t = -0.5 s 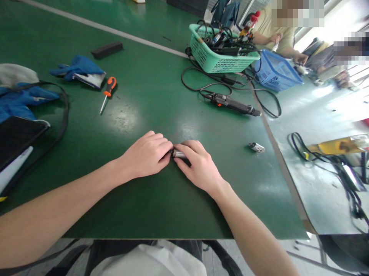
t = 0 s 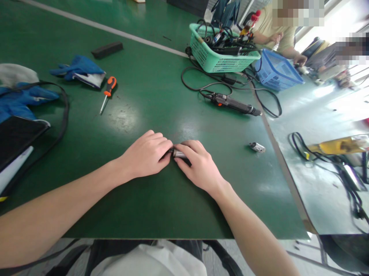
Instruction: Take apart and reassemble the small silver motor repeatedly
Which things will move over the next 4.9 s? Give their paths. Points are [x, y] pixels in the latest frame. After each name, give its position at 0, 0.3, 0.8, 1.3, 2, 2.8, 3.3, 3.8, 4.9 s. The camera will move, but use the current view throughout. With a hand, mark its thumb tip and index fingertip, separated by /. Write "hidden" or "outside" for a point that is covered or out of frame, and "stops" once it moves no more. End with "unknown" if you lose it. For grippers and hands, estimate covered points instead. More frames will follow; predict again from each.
smooth silver metal cylinder: [179, 154] [179, 154] [179, 154] [179, 154] [179, 154] [193, 137] [246, 128] [245, 138] [175, 134]
small silver motor: [257, 147] [257, 147] [257, 147] [257, 147] [257, 147] [257, 147] [257, 147] [245, 147] [172, 147]
left hand: [170, 152]/[167, 153] [169, 151]/[166, 153] [168, 151]/[166, 153] [169, 150]/[165, 154] [169, 151]/[166, 154] [173, 155]/[165, 153] [172, 153]/[165, 154] [170, 152]/[165, 154] [160, 143]/[169, 135]
right hand: [179, 158]/[173, 149] [179, 157]/[173, 149] [179, 157]/[172, 149] [179, 158]/[172, 149] [179, 157]/[173, 149] [198, 147]/[186, 144] [248, 129]/[242, 125] [249, 140]/[242, 134] [173, 149]/[170, 143]

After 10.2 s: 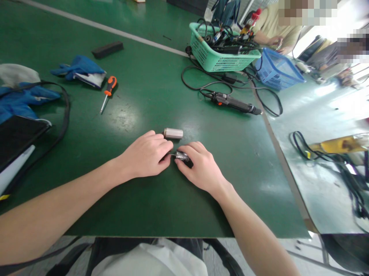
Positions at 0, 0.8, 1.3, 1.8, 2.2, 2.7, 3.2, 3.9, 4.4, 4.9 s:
smooth silver metal cylinder: [174, 133] [174, 133] [174, 133] [174, 133] [174, 133] [174, 133] [174, 133] [178, 146] [182, 153] [180, 153]
small silver motor: [182, 156] [182, 156] [183, 156] [187, 151] [232, 142] [254, 141] [266, 146] stops
left hand: [168, 153]/[165, 155] [168, 154]/[165, 155] [170, 155]/[167, 155] [173, 156]/[165, 152] [174, 159]/[166, 154] [172, 157]/[166, 154] [172, 156]/[167, 154] [161, 143]/[164, 140] [170, 154]/[170, 153] [170, 152]/[168, 153]
right hand: [179, 159]/[177, 155] [178, 159]/[177, 155] [179, 160]/[177, 155] [181, 161]/[172, 156] [232, 143]/[225, 139] [252, 144]/[247, 137] [260, 149]/[260, 138] [175, 149]/[172, 145] [179, 158]/[174, 150] [178, 158]/[173, 150]

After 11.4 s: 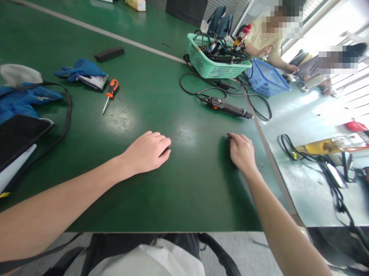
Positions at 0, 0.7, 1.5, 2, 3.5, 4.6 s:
smooth silver metal cylinder: [230, 137] [165, 126] [173, 132] stops
small silver motor: hidden [160, 135] [181, 150] stops
left hand: [168, 150]/[164, 153] [155, 136]/[161, 137] [158, 140]/[171, 136] [160, 141]/[170, 137] [171, 154]/[167, 155] [170, 154]/[167, 156]
right hand: [234, 140]/[227, 134] [171, 134]/[161, 123] [184, 154]/[183, 151] [178, 157]/[177, 150] [175, 157]/[173, 152] [175, 158]/[173, 153]

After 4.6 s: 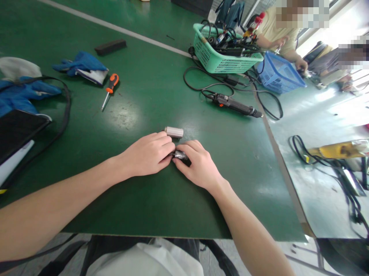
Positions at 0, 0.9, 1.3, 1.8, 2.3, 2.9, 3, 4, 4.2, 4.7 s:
small silver motor: [180, 155] [180, 155] [181, 155] [182, 155] [182, 155] [182, 155] [182, 155] [182, 155] [188, 151] [230, 143]
right hand: [176, 158]/[174, 153] [176, 158]/[174, 153] [176, 159]/[174, 153] [177, 159]/[175, 153] [178, 159]/[176, 152] [178, 158]/[176, 153] [178, 158]/[176, 153] [178, 158]/[175, 152] [184, 159]/[174, 154] [231, 145]/[224, 138]

